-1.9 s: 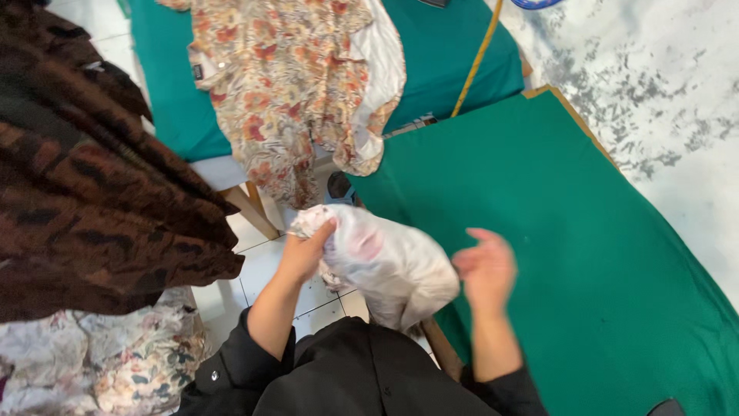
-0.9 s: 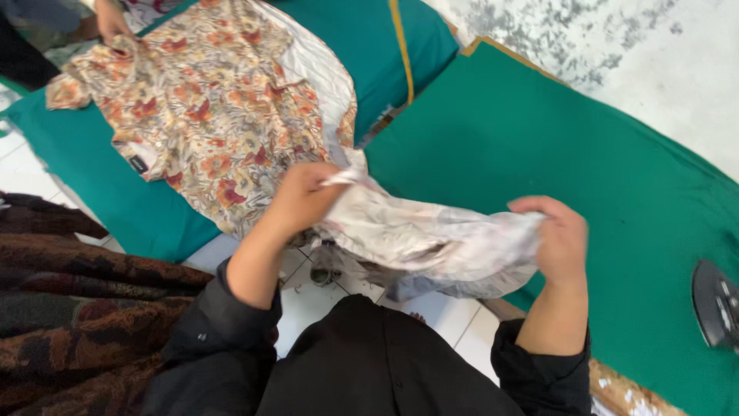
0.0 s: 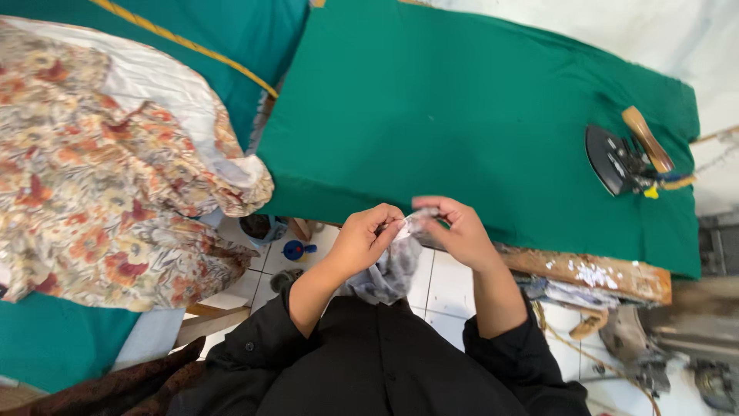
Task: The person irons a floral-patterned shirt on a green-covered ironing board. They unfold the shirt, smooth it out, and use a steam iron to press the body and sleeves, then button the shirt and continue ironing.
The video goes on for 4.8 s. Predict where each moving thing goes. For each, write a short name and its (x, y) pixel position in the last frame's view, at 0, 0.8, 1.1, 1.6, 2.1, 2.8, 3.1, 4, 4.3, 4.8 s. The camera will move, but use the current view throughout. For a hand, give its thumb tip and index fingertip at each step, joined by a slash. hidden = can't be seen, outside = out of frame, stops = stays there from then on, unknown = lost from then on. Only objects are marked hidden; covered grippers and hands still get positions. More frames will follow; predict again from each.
white floral button-up shirt: (387, 263) (485, 218) (462, 206) (447, 199) (431, 201) (406, 207) (411, 207) (425, 207) (437, 210) (447, 226)
black steam iron with wooden handle: (624, 157) (624, 157) (624, 157) (628, 125) (516, 136) (476, 151) (474, 178) (550, 180) (611, 158) (630, 161)
left hand: (398, 225)/(397, 223) (358, 126)/(355, 132) (408, 111)/(403, 108) (403, 216)/(390, 190) (368, 193)/(376, 185) (374, 232)/(390, 202) (370, 227)/(389, 200) (310, 249)/(308, 241) (393, 135)/(392, 131) (405, 141)/(400, 142)
right hand: (420, 225)/(419, 198) (682, 212)/(679, 213) (554, 171)/(558, 183) (612, 152)/(633, 151) (504, 176)/(503, 172) (474, 184)/(470, 179) (464, 201)/(458, 194) (555, 185)/(556, 171) (601, 153)/(634, 129) (557, 199)/(553, 199)

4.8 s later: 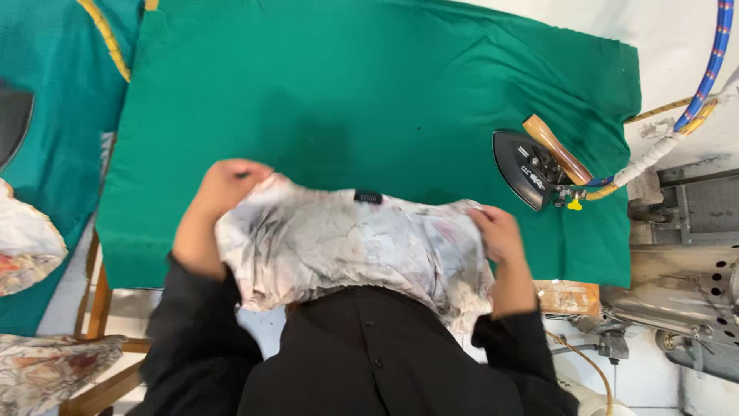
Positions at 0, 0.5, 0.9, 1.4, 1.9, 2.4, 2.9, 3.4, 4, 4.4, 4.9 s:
white floral button-up shirt: (360, 243) (348, 331) (327, 255) (312, 253) (273, 267) (269, 271) (255, 263) (257, 270) (272, 300) (262, 316) (245, 298)
left hand: (271, 171)/(272, 169) (16, 236)/(19, 247) (302, 226)/(311, 219) (280, 237)/(284, 229) (265, 265)/(273, 256) (276, 280)/(284, 271) (272, 259)/(265, 255) (274, 264)/(270, 251) (237, 328)/(227, 320) (194, 365)/(171, 353) (184, 308)/(164, 326)
right hand: (469, 207)/(466, 206) (665, 188)/(663, 177) (326, 246)/(325, 239) (278, 254)/(273, 244) (266, 279)/(265, 274) (282, 286)/(283, 258) (302, 238)/(301, 237) (296, 249)/(292, 249) (264, 321)/(253, 305) (261, 308)/(250, 305) (257, 293)/(256, 287)

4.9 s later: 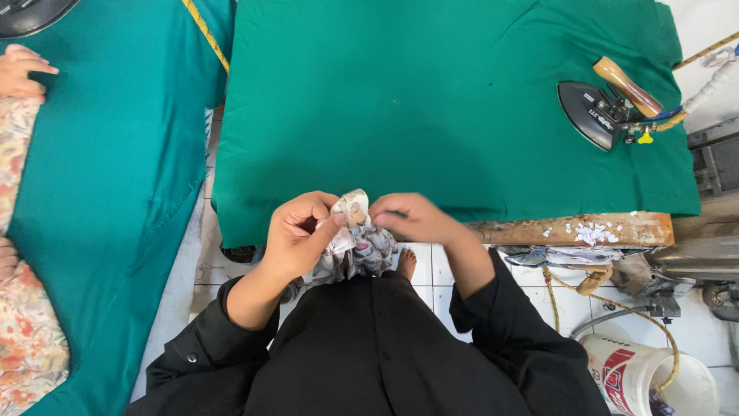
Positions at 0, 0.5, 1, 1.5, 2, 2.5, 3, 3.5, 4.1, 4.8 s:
white floral button-up shirt: (346, 243) (315, 218) (338, 219) (320, 229) (311, 229) (327, 231) (365, 230) (391, 218) (413, 160) (476, 56)
left hand: (340, 216)/(325, 233) (267, 182)/(265, 200) (315, 181)/(305, 199) (282, 202)/(282, 220) (275, 218)/(275, 236) (303, 231)/(282, 227) (350, 225)/(329, 237) (346, 218)/(336, 175) (300, 86)/(306, 54) outside
right hand: (375, 221)/(370, 219) (462, 257)/(463, 254) (504, 275)/(514, 261) (353, 224)/(345, 215) (339, 230)/(343, 228) (352, 248)/(346, 239) (374, 217)/(377, 206) (499, 172)/(491, 168) (655, 124)/(643, 113) outside

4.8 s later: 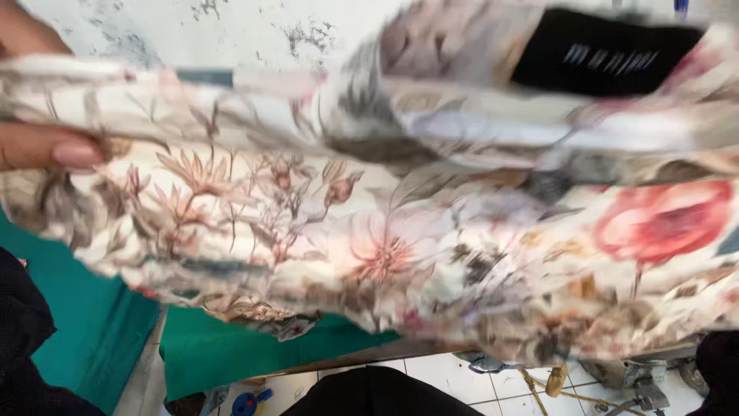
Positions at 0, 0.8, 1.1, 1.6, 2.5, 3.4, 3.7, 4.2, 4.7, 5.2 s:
white floral button-up shirt: (381, 208) (342, 210) (340, 208) (352, 246) (348, 253) (344, 249) (336, 263) (345, 256) (351, 260) (352, 256)
black steam iron with wooden handle: (494, 218) (494, 218) (494, 218) (494, 218) (485, 218) (348, 296) (349, 242) (480, 248) (487, 242) (487, 242)
left hand: (163, 142)/(157, 115) (279, 271)/(235, 271) (309, 254)/(304, 257) (326, 320)/(321, 291) (315, 360)/(303, 358) (264, 351)/(261, 347) (271, 359)/(272, 359) (348, 324)/(340, 310) (343, 317)/(347, 309) (370, 314)/(369, 313)
right hand: (655, 223)/(640, 227) (447, 244)/(481, 231) (413, 254)/(409, 241) (424, 319)/(422, 302) (483, 208)/(497, 189) (351, 296)/(348, 290) (354, 239)/(353, 228) (479, 237)/(486, 236) (432, 266)/(427, 267) (379, 314)/(380, 312)

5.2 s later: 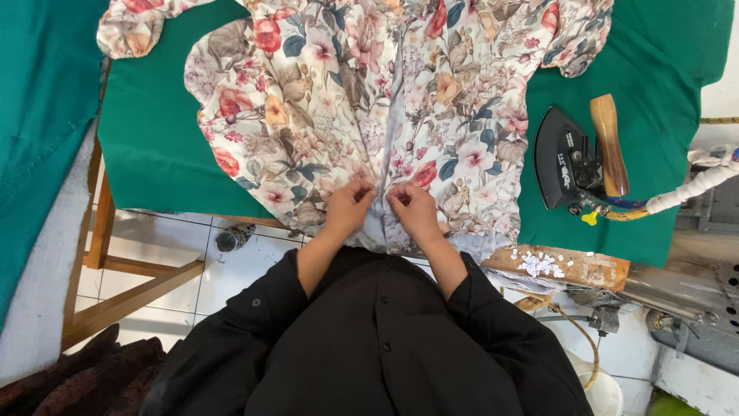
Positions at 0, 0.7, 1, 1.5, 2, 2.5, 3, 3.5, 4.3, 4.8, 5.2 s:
white floral button-up shirt: (375, 110) (377, 113) (378, 113) (379, 117) (379, 117) (378, 115) (378, 109) (379, 112) (381, 114) (381, 119) (377, 125)
left hand: (377, 188)/(376, 185) (382, 191)/(382, 188) (384, 187)/(390, 188) (389, 195)/(384, 191) (386, 189)/(386, 194) (315, 203)/(312, 192) (387, 155)/(380, 153) (388, 156)/(385, 159) (398, 161)/(398, 159) (296, 187)/(292, 174) (384, 163)/(366, 163)
right hand: (387, 193)/(390, 190) (385, 183)/(383, 177) (384, 184)/(382, 179) (384, 185)/(383, 183) (384, 188)/(395, 177) (468, 218)/(467, 211) (391, 155)/(396, 155) (386, 153)/(388, 156) (392, 152)/(389, 158) (483, 209)/(482, 199) (390, 164)/(389, 157)

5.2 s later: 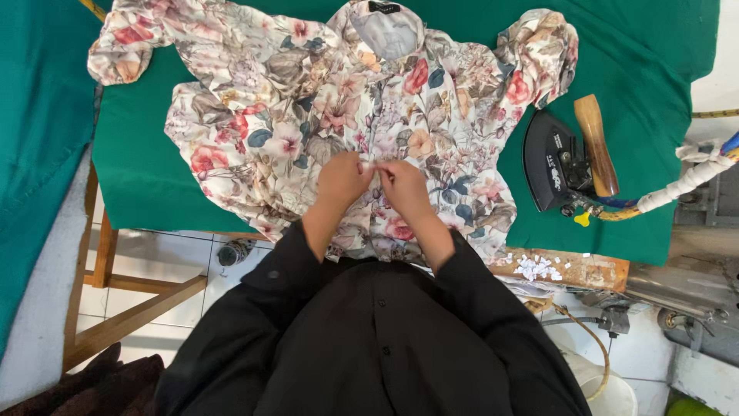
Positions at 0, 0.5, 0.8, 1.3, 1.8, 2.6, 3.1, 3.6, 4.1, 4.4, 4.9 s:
white floral button-up shirt: (364, 133) (359, 132) (360, 132) (363, 133) (363, 134) (367, 135) (358, 170) stops
left hand: (373, 170)/(355, 171) (368, 170)/(359, 162) (366, 162)/(363, 162) (370, 161)/(372, 161) (379, 169)/(375, 167) (279, 173)/(264, 160) (354, 186)/(349, 179) (366, 182)/(363, 179) (367, 177)/(369, 172) (374, 185)/(370, 176) (375, 188)/(368, 177)
right hand: (378, 171)/(376, 164) (366, 160)/(369, 158) (367, 159)/(368, 159) (366, 156)/(367, 158) (371, 159)/(370, 159) (469, 188)/(487, 171) (403, 189)/(401, 181) (369, 177)/(372, 176) (366, 173)/(365, 175) (368, 176)/(365, 175) (371, 172)/(371, 177)

